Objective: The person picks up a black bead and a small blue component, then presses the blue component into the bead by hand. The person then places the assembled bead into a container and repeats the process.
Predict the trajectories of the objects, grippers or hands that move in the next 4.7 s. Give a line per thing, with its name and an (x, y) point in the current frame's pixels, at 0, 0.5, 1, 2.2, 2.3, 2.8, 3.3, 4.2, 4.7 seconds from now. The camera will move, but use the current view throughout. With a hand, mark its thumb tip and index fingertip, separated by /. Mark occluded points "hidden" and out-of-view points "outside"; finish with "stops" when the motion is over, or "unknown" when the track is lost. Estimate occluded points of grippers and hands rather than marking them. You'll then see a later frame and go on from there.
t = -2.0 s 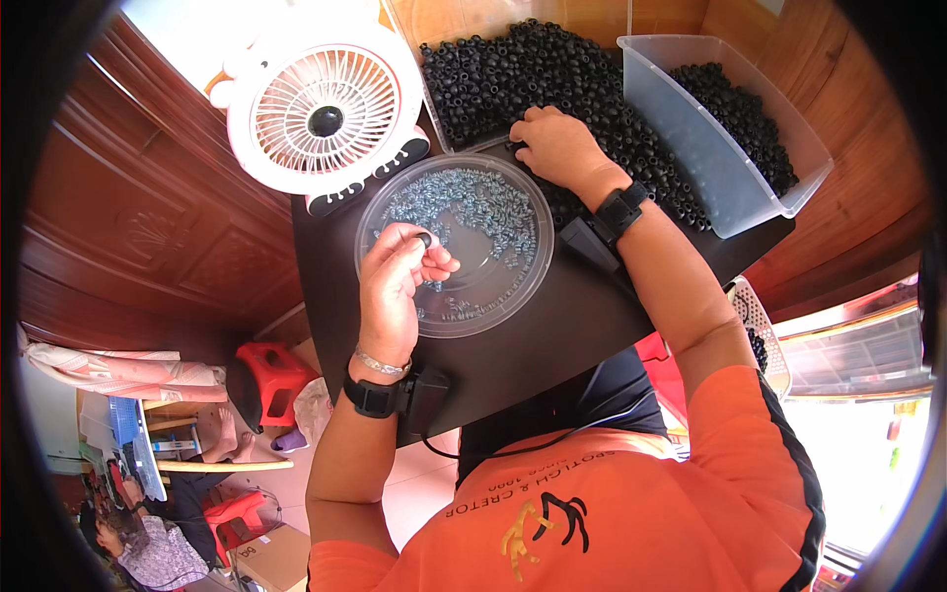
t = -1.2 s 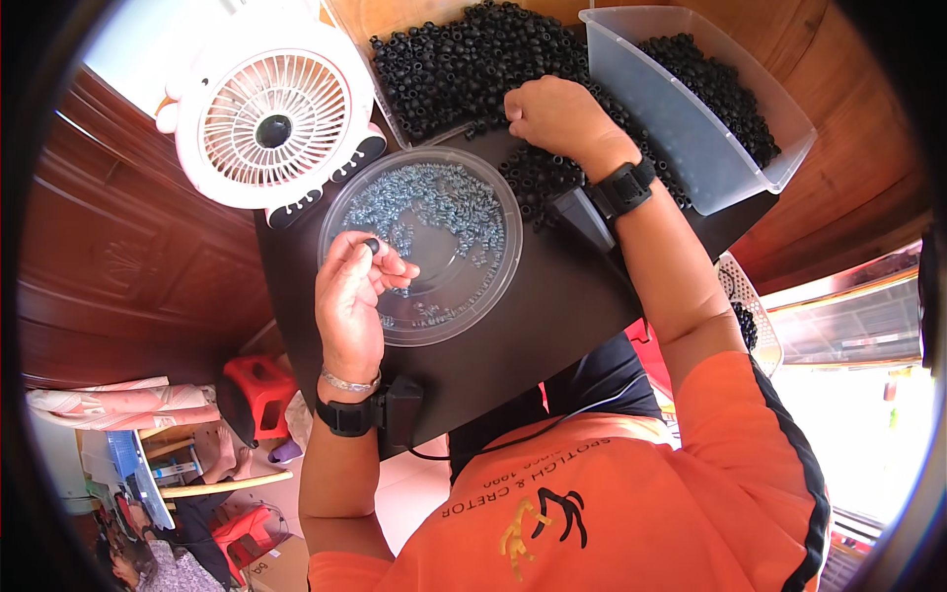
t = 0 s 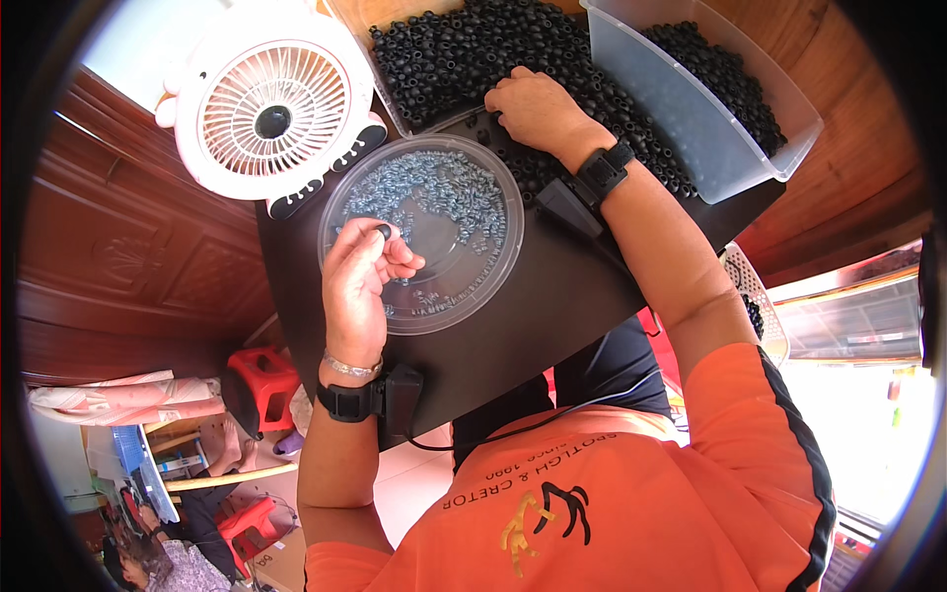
black bead: (383, 231) (389, 227) (394, 227) (387, 227) (381, 227) (358, 223) (332, 217) stops
left hand: (371, 232)/(393, 232) (378, 230)/(399, 228) (376, 225)/(393, 216) (372, 228)/(398, 223) (370, 228)/(397, 221) (342, 226)/(366, 225) (315, 224)/(338, 216) (319, 222)/(344, 218) (324, 226)/(344, 222)
right hand: (508, 116)/(499, 108) (481, 107)/(480, 91) (411, 233)/(398, 210) (404, 241)/(382, 218) (398, 242)/(376, 213) (414, 189)/(406, 179) (467, 221)/(463, 212) (418, 262)/(413, 259) (423, 273)/(413, 265)

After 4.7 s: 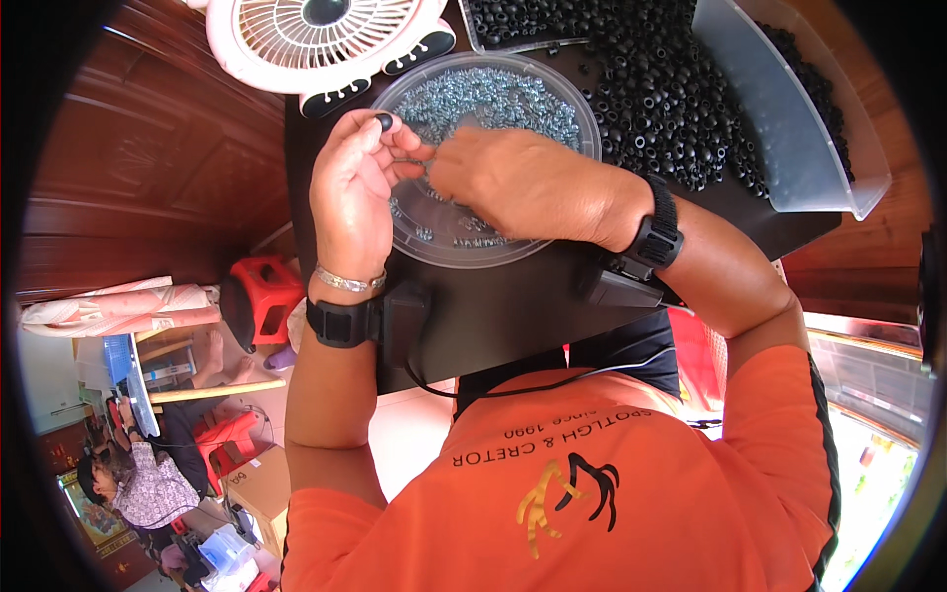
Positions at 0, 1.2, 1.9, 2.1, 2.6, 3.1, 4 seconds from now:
black bead: (383, 121) (459, 149) (440, 141) (438, 140) (443, 136) (427, 141) (452, 142)
left hand: (367, 124)/(391, 123) (447, 142)/(467, 146) (420, 139)/(451, 137) (417, 138)/(447, 138) (427, 136)/(456, 136) (409, 141)/(437, 145) (425, 138)/(460, 142)
right hand: (472, 199)/(462, 188) (473, 135)/(463, 125) (458, 131)/(461, 126) (467, 119)/(471, 113) (466, 142)/(454, 118) (488, 86)/(499, 77) (467, 87)/(449, 80)

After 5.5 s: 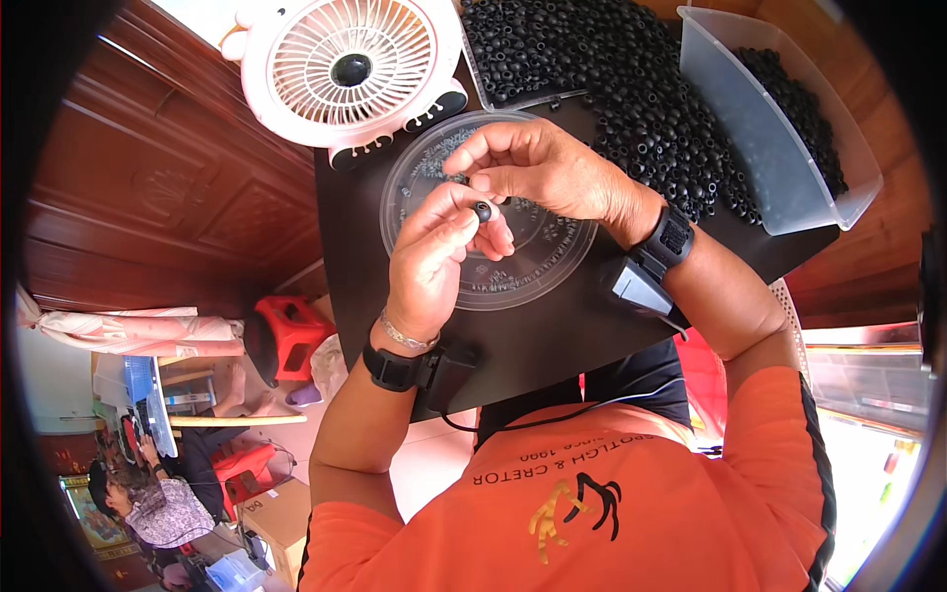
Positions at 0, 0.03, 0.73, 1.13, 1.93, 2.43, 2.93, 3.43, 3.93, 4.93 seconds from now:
black bead: (481, 212) (481, 212) (473, 205) (453, 198) (460, 198) (460, 197) (466, 199) (461, 199) (451, 191) (450, 203)
small black plastic insert: (463, 181) (464, 181) (462, 177) (467, 172) (464, 180) (467, 178) (468, 191) (463, 190) (450, 182) (457, 203)
left hand: (463, 208)/(489, 212) (463, 208)/(489, 212) (456, 204)/(480, 203) (436, 196)/(462, 196) (446, 198)/(467, 198) (445, 194)/(468, 201) (454, 198)/(471, 204) (451, 197)/(471, 199) (434, 194)/(457, 189) (432, 207)/(458, 188)
right hand: (470, 184)/(456, 182) (470, 184)/(455, 182) (474, 176)/(456, 174) (477, 169)/(462, 169) (472, 178)/(461, 181) (475, 172)/(460, 175) (477, 185)/(461, 185) (474, 187)/(459, 184) (464, 206)/(454, 183) (463, 220)/(452, 187)

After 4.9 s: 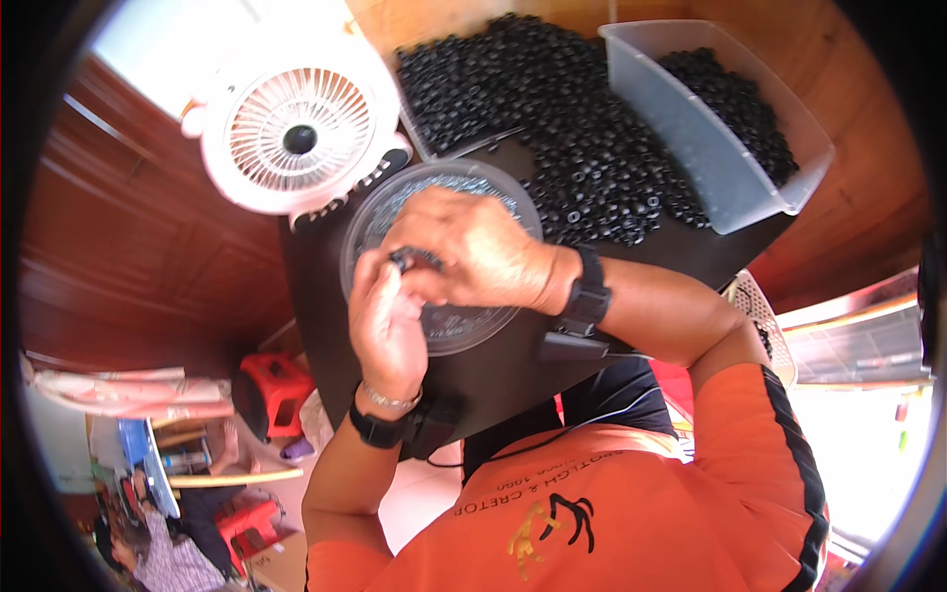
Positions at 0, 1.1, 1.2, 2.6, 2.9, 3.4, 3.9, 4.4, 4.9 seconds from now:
left hand: (385, 266)/(407, 245) (385, 252)/(395, 230) (384, 251)/(394, 230) (409, 236)/(441, 225) (395, 242)/(421, 226) (402, 247)/(423, 248) (412, 252)/(427, 262) (422, 260)/(414, 259) (408, 251)/(411, 251)
right hand: (416, 273)/(401, 246) (696, 48)/(695, 15) (682, 59)/(677, 31) (426, 260)/(399, 240) (414, 268)/(382, 243) (420, 249)/(411, 232) (425, 252)/(422, 244) (430, 257)/(427, 250) (453, 228)/(445, 220)

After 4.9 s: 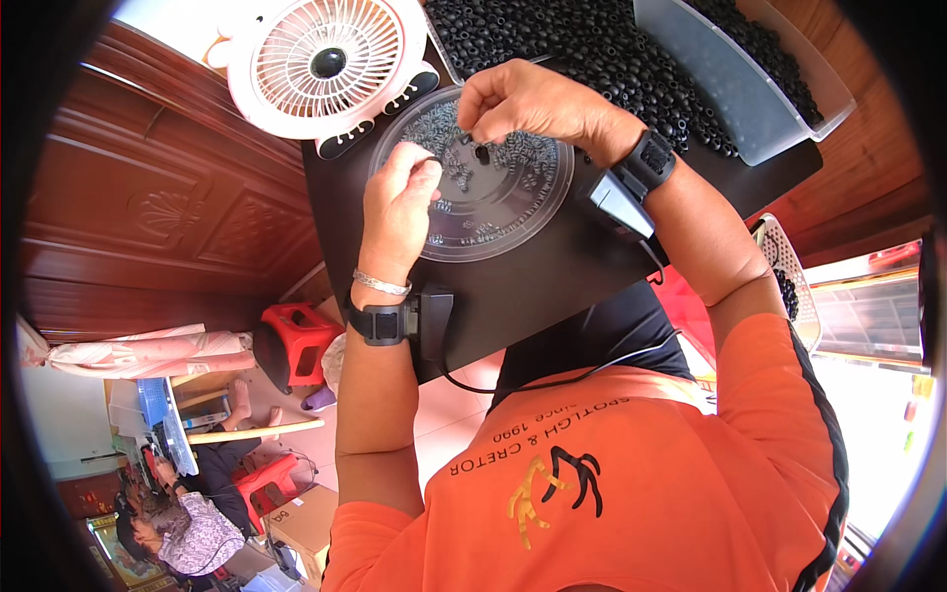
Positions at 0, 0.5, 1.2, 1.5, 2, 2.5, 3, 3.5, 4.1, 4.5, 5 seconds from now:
small black plastic insert: (482, 154) (482, 154) (456, 187) (444, 204) hidden hidden hidden hidden hidden hidden hidden
black bead: (434, 161) (413, 157) (383, 155) (382, 154) (438, 161) (411, 156) (454, 164) (443, 161) (434, 161) (415, 159) (451, 117)
left hand: (434, 163)/(437, 165) (401, 157)/(419, 159) (370, 154)/(388, 156) (371, 155)/(387, 156) (427, 157)/(447, 161) (394, 154)/(420, 154) (447, 165)/(452, 163) (432, 158)/(449, 163) (421, 158)/(439, 164) (404, 157)/(426, 154) (288, 212)/(296, 173)
right hand: (479, 137)/(471, 132) (501, 112)/(490, 103) (473, 154)/(468, 142) (454, 212)/(446, 201) (437, 144)/(438, 149) (442, 116)/(436, 119) (441, 135)/(461, 147) (441, 146)/(464, 166) (445, 147)/(442, 142) (427, 165)/(420, 151) (450, 131)/(459, 109)

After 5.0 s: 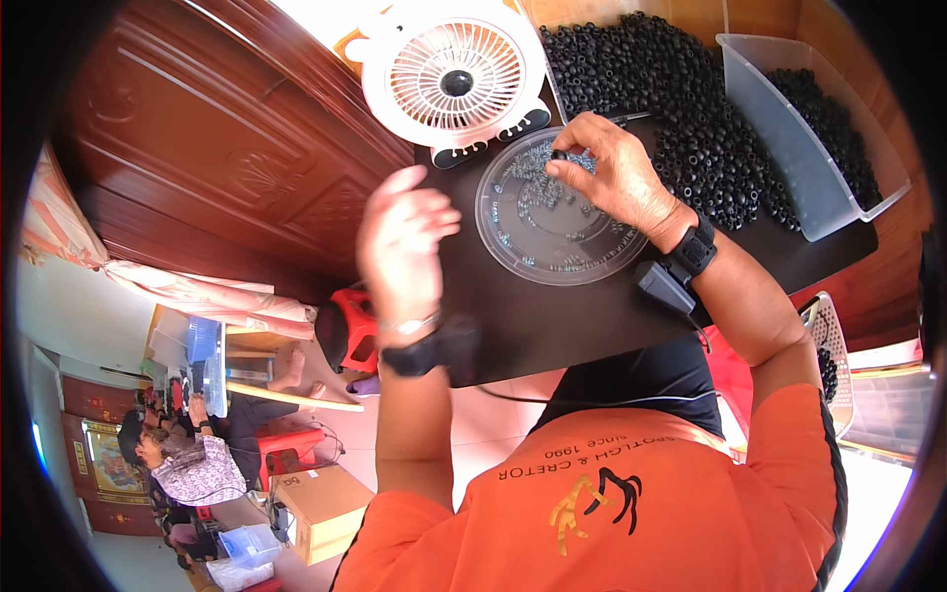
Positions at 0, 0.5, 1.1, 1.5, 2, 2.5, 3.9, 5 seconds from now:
black bead: (559, 155) (553, 154) (559, 272) (581, 314) (586, 335) (529, 310) stops
left hand: (407, 203)/(417, 171) (213, 476)/(209, 449) (539, 280)/(561, 268) (569, 311)/(583, 305) (566, 330)/(584, 333) (519, 309)/(537, 312) (518, 304)/(532, 300) (518, 305)/(535, 301)
right hand: (556, 167)/(566, 149) (554, 167)/(563, 148) (569, 289)/(569, 262) (590, 331)/(587, 309) (582, 362)/(582, 333) (586, 222)/(573, 220) (597, 154)/(595, 155) (599, 161)/(596, 162)

